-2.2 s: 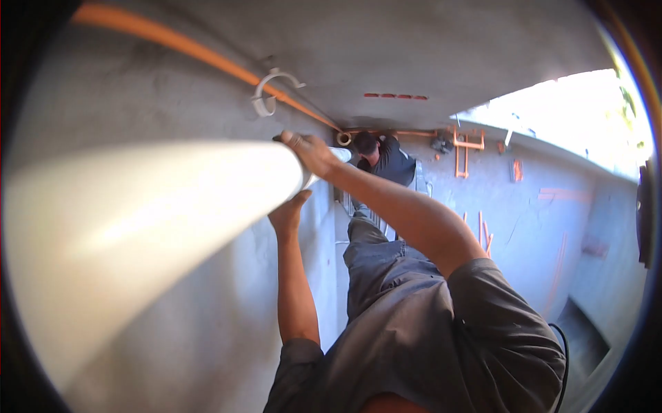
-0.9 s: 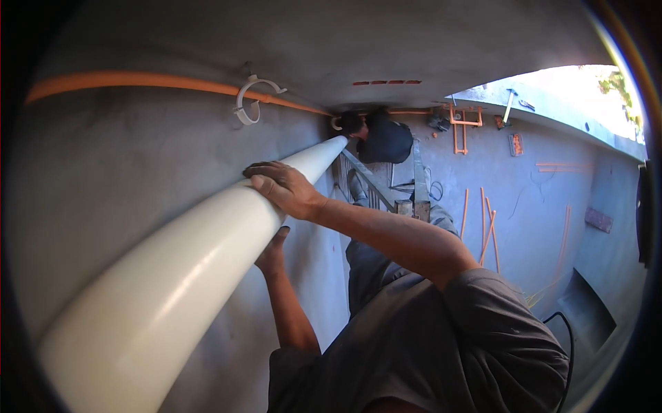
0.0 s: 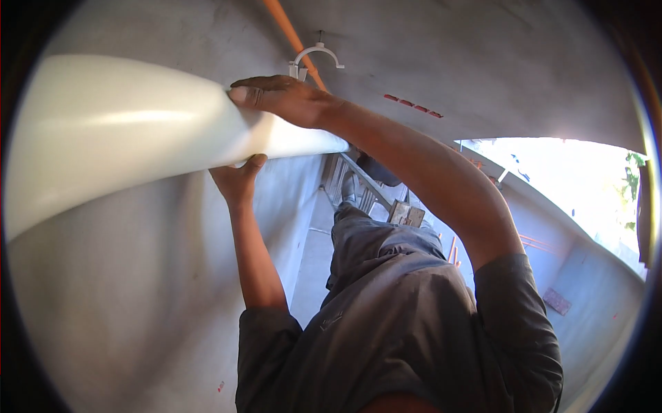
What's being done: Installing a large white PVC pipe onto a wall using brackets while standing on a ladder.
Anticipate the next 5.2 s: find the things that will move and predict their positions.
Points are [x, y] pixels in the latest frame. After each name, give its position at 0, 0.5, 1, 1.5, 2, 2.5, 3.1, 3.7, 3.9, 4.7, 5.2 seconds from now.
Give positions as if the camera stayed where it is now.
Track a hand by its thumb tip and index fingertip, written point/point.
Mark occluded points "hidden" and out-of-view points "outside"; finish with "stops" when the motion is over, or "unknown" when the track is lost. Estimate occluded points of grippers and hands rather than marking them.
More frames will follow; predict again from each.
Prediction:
large white PVC pipe: [171, 124] [169, 124] [170, 123] [153, 125] [155, 130] stops
right hand: [231, 94]/[234, 94] [229, 96]/[231, 95] [225, 104]/[233, 89] [202, 164]/[184, 71] [204, 165]/[185, 71] [183, 157]/[185, 73] [204, 167]/[190, 76] stops

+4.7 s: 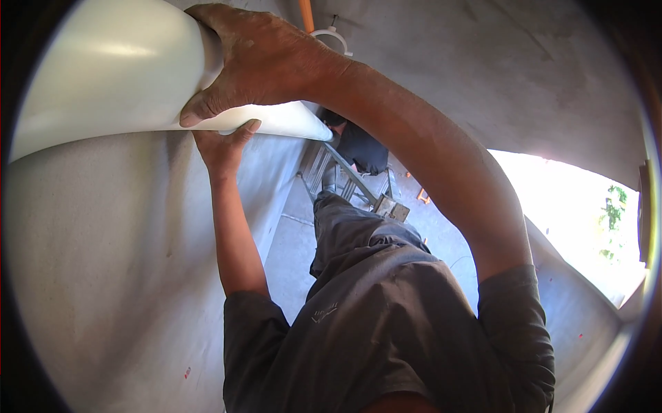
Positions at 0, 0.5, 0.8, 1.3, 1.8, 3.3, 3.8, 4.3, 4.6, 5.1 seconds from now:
right hand: [197, 124]/[199, 29] [197, 125]/[198, 30] [197, 126]/[198, 31] [196, 125]/[198, 32] [198, 123]/[198, 29] [176, 78]/[188, 1] [178, 70]/outside [187, 71]/outside [196, 88]/[201, 4] [199, 88]/[202, 5]

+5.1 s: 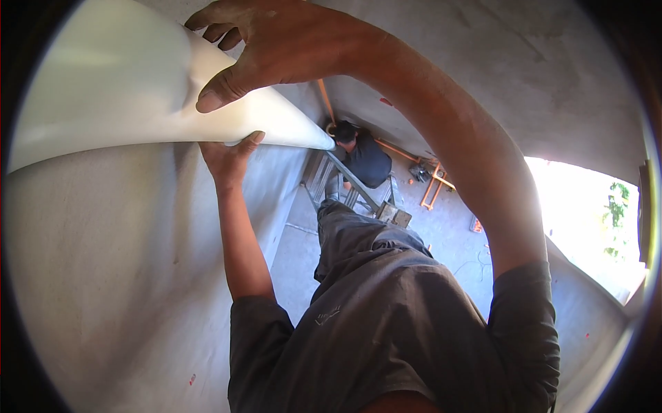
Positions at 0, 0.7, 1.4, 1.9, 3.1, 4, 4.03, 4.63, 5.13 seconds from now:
right hand: [212, 110]/[208, 26] [209, 109]/[209, 25] [207, 108]/[206, 31] [206, 106]/[206, 30] [213, 79]/[211, 10] [222, 54]/[227, 3] [216, 48]/[227, 5] [267, 101]/[247, 35] [313, 78]/[299, 10]

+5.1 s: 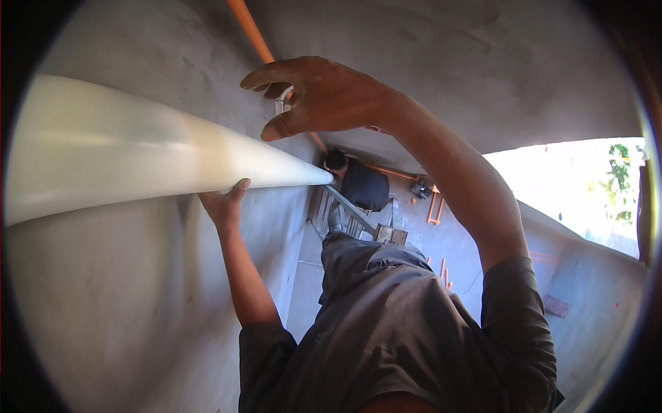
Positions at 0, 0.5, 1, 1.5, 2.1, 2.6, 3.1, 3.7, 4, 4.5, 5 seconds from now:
large white PVC pipe: [174, 153] [222, 166] [194, 165] [193, 163] [191, 127] [192, 112] [190, 116] [195, 103] [199, 103] stops
left hand: [247, 181]/[209, 161] [235, 179]/[207, 164] [241, 183]/[203, 164] [244, 183]/[207, 164] [273, 155]/[219, 141] [280, 144]/[210, 127] [281, 144]/[213, 128] [283, 136]/[213, 112] [284, 138]/[213, 113] [289, 140]/[222, 115] [284, 143]/[218, 113]
right hand: [269, 138]/[254, 83] [371, 213]/[370, 198] [425, 258]/[426, 257] [385, 200]/[384, 184] [239, 77]/[227, 105] [241, 56]/[234, 71] [243, 25]/[217, 68] [251, 7]/[229, 53] [252, 10]/[227, 52] [253, 2]/[220, 51] [259, 3]/[227, 54]

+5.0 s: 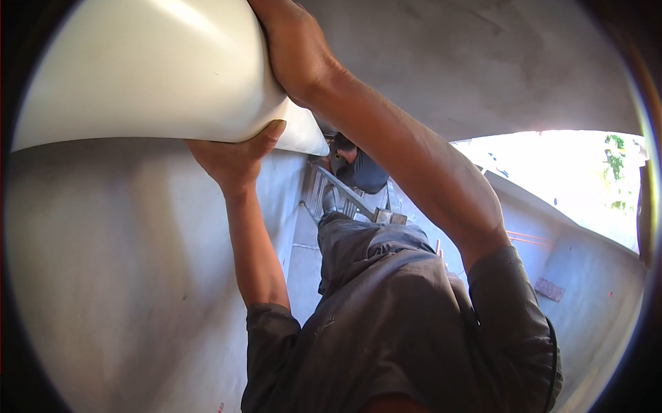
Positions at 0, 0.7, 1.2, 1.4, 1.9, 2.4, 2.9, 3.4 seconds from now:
large white PVC pipe: [183, 77] [190, 65] [202, 54] [203, 53] [214, 41] [214, 41] [234, 33] [248, 32]
left hand: [283, 118]/[205, 88] [286, 111]/[213, 81] [292, 109]/[224, 71] [293, 108]/[223, 71] [304, 103]/[231, 61] [303, 101]/[229, 63] [319, 92]/[240, 58] [342, 92]/[257, 66]
right hand: outside/[215, 18] outside/[224, 11] outside/[239, 3] outside/[244, 7] outside outside outside outside/[292, 4]

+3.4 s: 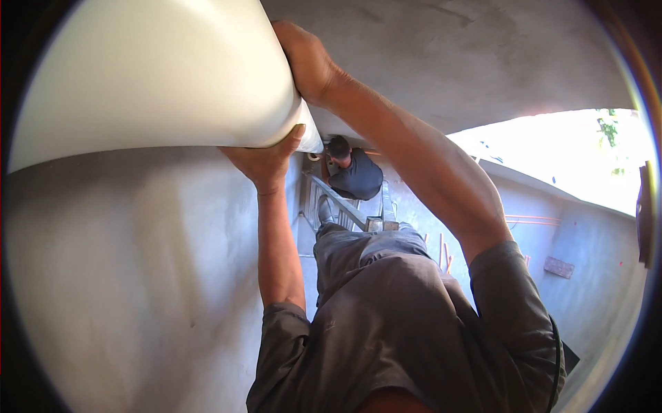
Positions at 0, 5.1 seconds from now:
large white PVC pipe: [202, 81] [277, 73]
left hand: [306, 123]/[220, 108] [319, 88]/[229, 43]

